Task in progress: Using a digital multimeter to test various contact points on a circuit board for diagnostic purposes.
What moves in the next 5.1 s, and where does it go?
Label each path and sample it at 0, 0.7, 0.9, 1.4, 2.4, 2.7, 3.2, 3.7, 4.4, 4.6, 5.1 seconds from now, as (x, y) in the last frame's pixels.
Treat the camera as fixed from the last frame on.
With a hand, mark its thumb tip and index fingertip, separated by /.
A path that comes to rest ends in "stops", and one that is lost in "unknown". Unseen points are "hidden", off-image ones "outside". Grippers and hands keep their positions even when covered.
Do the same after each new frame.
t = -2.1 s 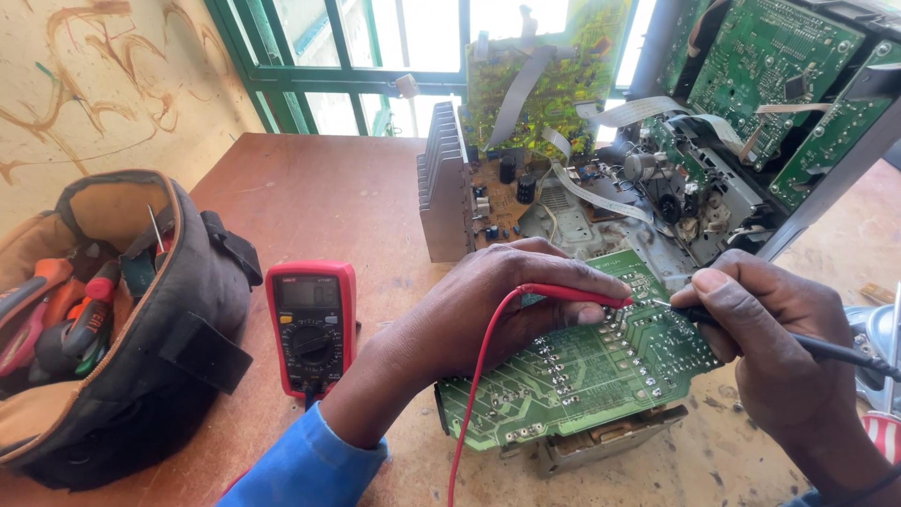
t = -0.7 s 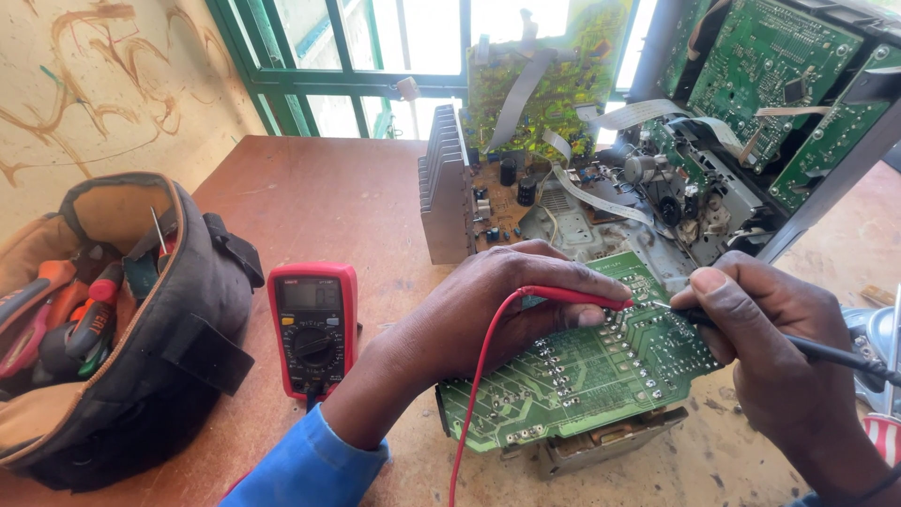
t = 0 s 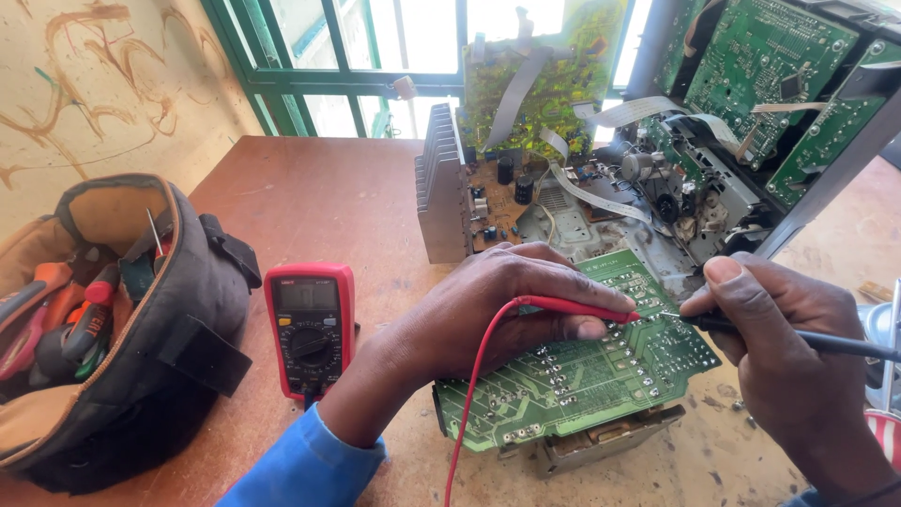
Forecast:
red multimeter probe: (584, 310) (584, 310) (583, 310) (583, 310) (584, 310) (573, 289) (564, 290) stops
left hand: (600, 334)/(636, 307) (601, 330)/(637, 308) (599, 330)/(638, 308) (600, 329)/(638, 309) (600, 329)/(638, 309) (593, 313)/(624, 295) (592, 314)/(616, 304) stops
right hand: (718, 262)/(687, 309) (715, 265)/(686, 312) (714, 266)/(684, 314) (714, 264)/(684, 316) (707, 270)/(682, 313) (711, 272)/(677, 316) (698, 274)/(666, 316) (696, 277)/(666, 321) stops

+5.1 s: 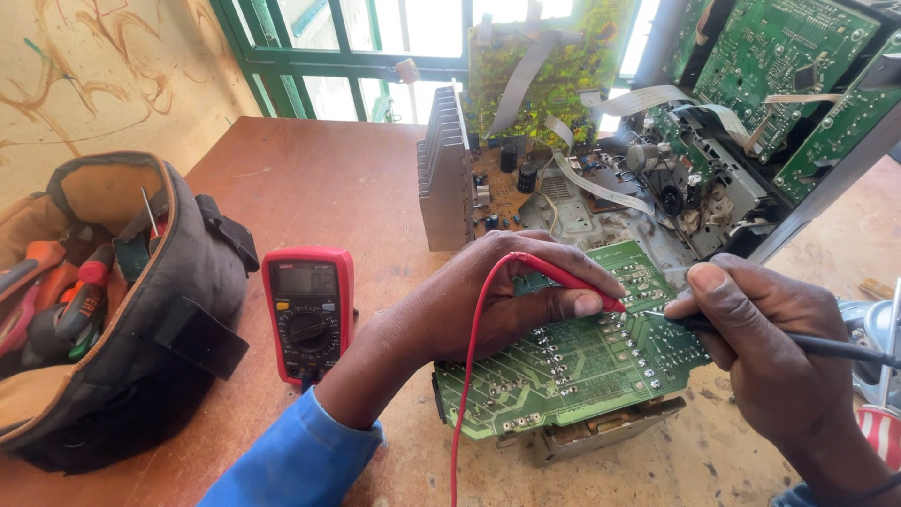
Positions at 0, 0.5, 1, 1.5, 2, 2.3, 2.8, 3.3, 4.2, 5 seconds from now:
red multimeter probe: (572, 282) (573, 282) (575, 280) (546, 241) (536, 255) (538, 256) (537, 257) (536, 259) (534, 259) (522, 266)
black multimeter probe: (766, 338) (766, 335) (765, 336) (742, 323) (783, 354) (793, 369) (789, 364) (786, 359) (706, 299) (685, 295)
left hand: (599, 307)/(623, 296) (602, 307)/(625, 298) (603, 305)/(626, 299) (574, 256)/(589, 253) (569, 271)/(580, 264) (567, 272)/(580, 265) (567, 273)/(580, 270) (570, 276)/(583, 271) (568, 274)/(580, 277) (560, 285)/(562, 299)
right hand: (702, 268)/(668, 319) (705, 266)/(670, 312) (700, 267)/(667, 319) (663, 317)/(651, 298) (694, 358)/(688, 375) (698, 378)/(698, 391) (688, 372)/(695, 385) (694, 372)/(698, 381) (667, 294)/(656, 291) (657, 298)/(642, 282)

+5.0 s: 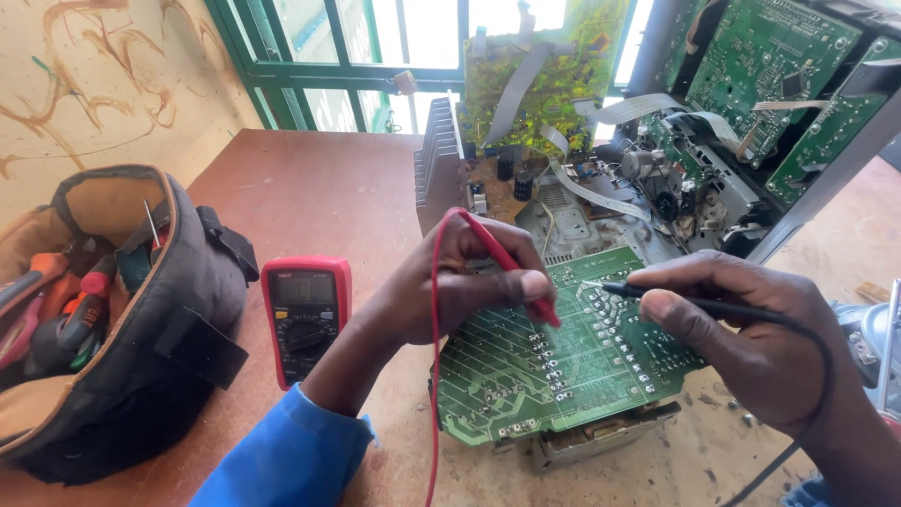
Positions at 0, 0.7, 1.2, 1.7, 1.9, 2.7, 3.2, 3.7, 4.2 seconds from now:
red multimeter probe: (514, 272) (499, 239) (449, 299) (452, 309) (452, 311) (455, 320) (456, 328) (421, 389) (406, 506)
black multimeter probe: (679, 300) (701, 303) (673, 361) (689, 385) (686, 380) (686, 376) (685, 291) (666, 302) (667, 297)
left hand: (551, 290)/(554, 304) (529, 248)/(543, 252) (489, 315)/(495, 314) (495, 326)/(500, 329) (495, 327)/(497, 330) (495, 332)/(497, 341) (504, 344)/(511, 346) (479, 391)/(483, 377) (452, 499)/(466, 456)
right hand: (651, 303)/(636, 287) (769, 301)/(660, 273) (633, 383)/(601, 338) (650, 407)/(612, 382) (646, 398)/(610, 378) (642, 396)/(606, 373) (668, 296)/(634, 258) (650, 310)/(614, 277) (652, 298)/(616, 273)

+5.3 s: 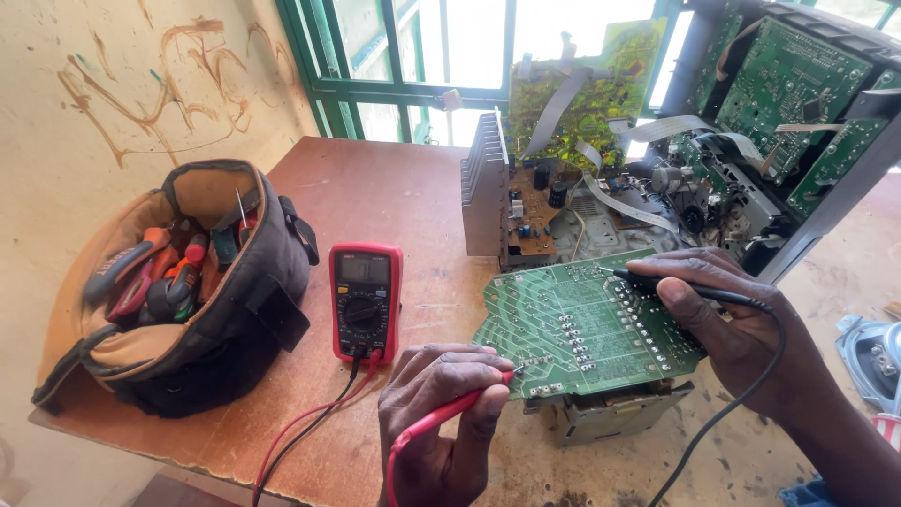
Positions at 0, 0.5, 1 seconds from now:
red multimeter probe: (459, 404) (481, 391) (455, 395)
left hand: (499, 387)/(506, 388) (524, 373)/(521, 379) (495, 384)/(503, 384)

